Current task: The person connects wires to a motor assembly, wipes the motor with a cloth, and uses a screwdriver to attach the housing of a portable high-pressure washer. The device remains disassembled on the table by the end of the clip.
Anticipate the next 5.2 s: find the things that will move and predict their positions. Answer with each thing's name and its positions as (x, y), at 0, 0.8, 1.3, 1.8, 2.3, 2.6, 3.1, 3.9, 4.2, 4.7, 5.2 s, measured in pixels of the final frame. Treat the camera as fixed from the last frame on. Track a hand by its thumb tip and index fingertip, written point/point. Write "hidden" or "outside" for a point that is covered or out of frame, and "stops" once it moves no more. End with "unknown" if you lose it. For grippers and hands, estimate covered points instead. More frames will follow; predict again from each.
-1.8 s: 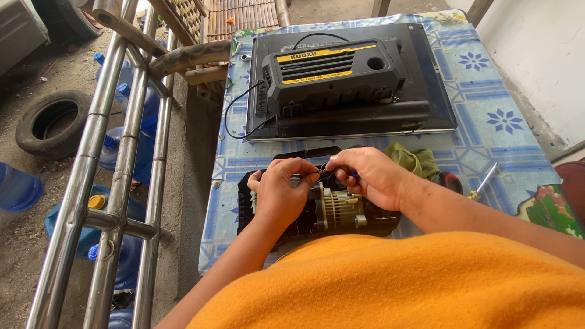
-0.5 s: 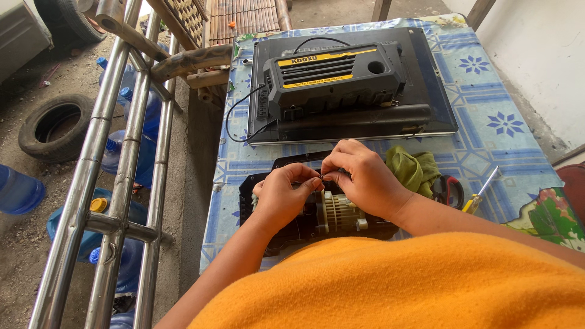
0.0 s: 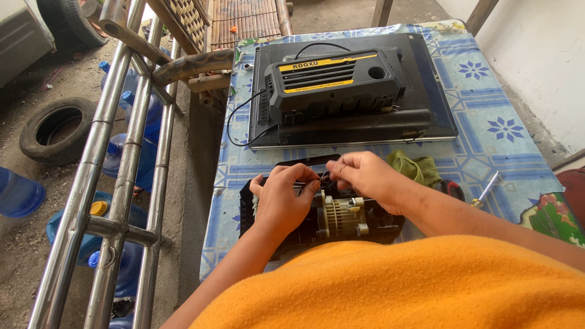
right hand: (329, 164)/(333, 179) (331, 188)/(334, 184) (339, 157)/(340, 180) (330, 186)/(331, 192) (339, 165)/(340, 185) (332, 182)/(333, 190) (338, 163)/(340, 187) (340, 163)/(338, 186) (329, 176)/(328, 188) (329, 186)/(335, 185) (330, 177)/(334, 188)

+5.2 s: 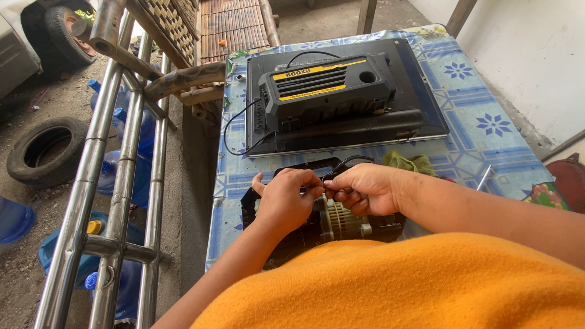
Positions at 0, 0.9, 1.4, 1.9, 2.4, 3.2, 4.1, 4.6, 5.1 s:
left hand: (320, 189)/(317, 191) (317, 192)/(319, 191) (316, 191)/(317, 195) (321, 193)/(321, 197) (316, 189)/(313, 187) (335, 189)/(329, 190) (335, 189)/(329, 193) stops
right hand: (326, 182)/(331, 192) (328, 185)/(331, 197) (329, 196)/(334, 199) (322, 195)/(326, 194) (347, 182)/(344, 163) (346, 180)/(342, 178) (346, 182)/(342, 181) stops

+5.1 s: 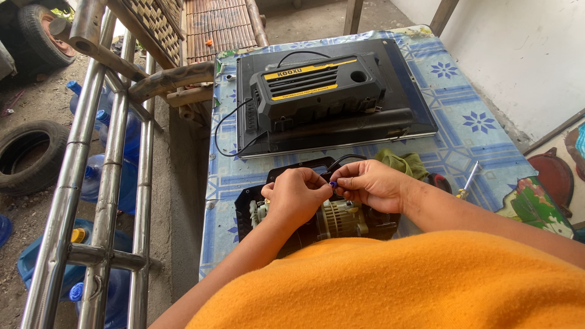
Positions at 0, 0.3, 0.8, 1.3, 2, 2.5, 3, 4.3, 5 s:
left hand: (329, 189)/(324, 192) (327, 189)/(323, 194) (327, 191)/(322, 186) (330, 197)/(326, 189) (320, 195)/(318, 192) (319, 196)/(319, 194) (321, 195)/(322, 195) (319, 188)/(318, 189) (316, 193)/(315, 192)
right hand: (338, 180)/(333, 179) (336, 180)/(332, 180) (329, 175)/(332, 191) (324, 177)/(335, 196) (333, 188)/(331, 184) (328, 188)/(331, 193) (327, 184)/(334, 196) (327, 187)/(328, 190) (327, 191)/(326, 187)

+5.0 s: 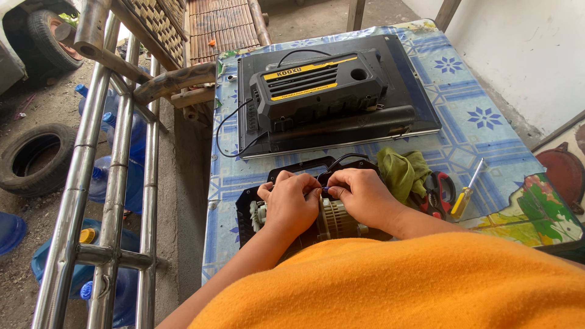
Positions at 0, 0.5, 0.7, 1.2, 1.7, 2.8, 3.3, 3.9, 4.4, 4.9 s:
green cloth: (402, 173) (402, 173) (402, 173) (402, 173) (402, 173) (402, 173) (402, 173) (388, 173) (317, 156) (284, 171)
left hand: (318, 193)/(317, 192) (319, 195)/(319, 193) (319, 197)/(319, 194) (318, 195)/(320, 193) (318, 194)/(320, 190) (315, 196)/(316, 193) (311, 195)/(312, 192) (249, 191)/(242, 177) (229, 191)/(211, 191) (233, 209)/(225, 207)
right hand: (329, 190)/(328, 187) (329, 192)/(328, 190) (330, 192)/(328, 191) (327, 186)/(329, 196) (327, 182)/(327, 196) (326, 187)/(325, 190) (320, 193)/(328, 200) (393, 166)/(389, 156) (282, 170)/(269, 166) (297, 168)/(284, 173)

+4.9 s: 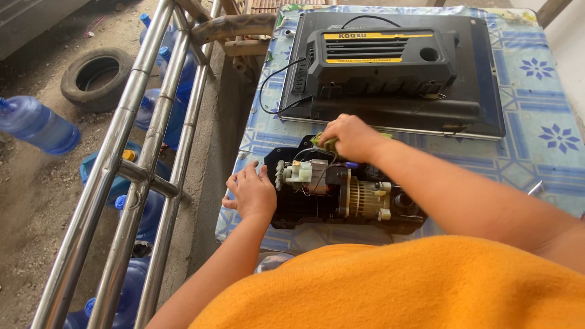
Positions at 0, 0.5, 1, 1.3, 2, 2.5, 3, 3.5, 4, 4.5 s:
green cloth: (327, 142) (387, 139) (456, 122) (454, 126) (474, 222) (432, 244) (455, 245) (482, 252) outside hidden
black power cord: (404, 139) (404, 139) (404, 139) (404, 139) (404, 139) (437, 140) (451, 140) (446, 176) (500, 6) (408, 6)
open black washer housing with motor: (340, 188) (340, 188) (340, 188) (340, 188) (357, 185) (368, 181) (360, 189) (355, 186) (361, 195) (361, 195)
left hand: (264, 168)/(256, 165) (262, 168)/(258, 165) (262, 170)/(259, 172) (262, 169)/(259, 172) (262, 166)/(264, 178) (266, 155)/(265, 170) (266, 159)/(266, 171) (266, 159)/(267, 169) (278, 122)/(261, 115) (351, 91)/(358, 107)
right hand: (337, 143)/(322, 145) (379, 145)/(375, 135) (480, 97)/(475, 82) (446, 117)/(444, 106) (448, 197)/(457, 194) (424, 243)/(439, 244) (458, 216)/(457, 214) (467, 218)/(470, 235) outside unknown

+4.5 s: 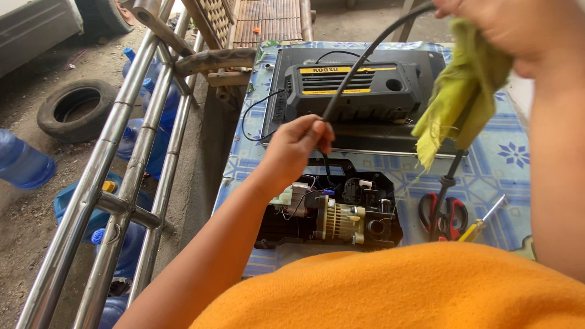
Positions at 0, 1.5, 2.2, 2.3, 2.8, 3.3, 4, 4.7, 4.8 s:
green cloth: hidden (394, 178) (444, 184) (426, 169) (376, 166) (371, 170) (457, 201) (493, 78) (426, 89)
black power cord: (364, 57) (353, 141) (309, 124) (311, 114) (244, 115) (237, 132) (317, 133) (307, 154) (317, 152)
left hand: (324, 123)/(331, 137) (339, 134)/(329, 150) (212, 99)/(220, 129) (216, 106)/(224, 132) (360, 142)/(343, 127) (353, 136)/(339, 134) (212, 98)/(206, 121) (280, 131)/(269, 146) (294, 136)/(282, 150)

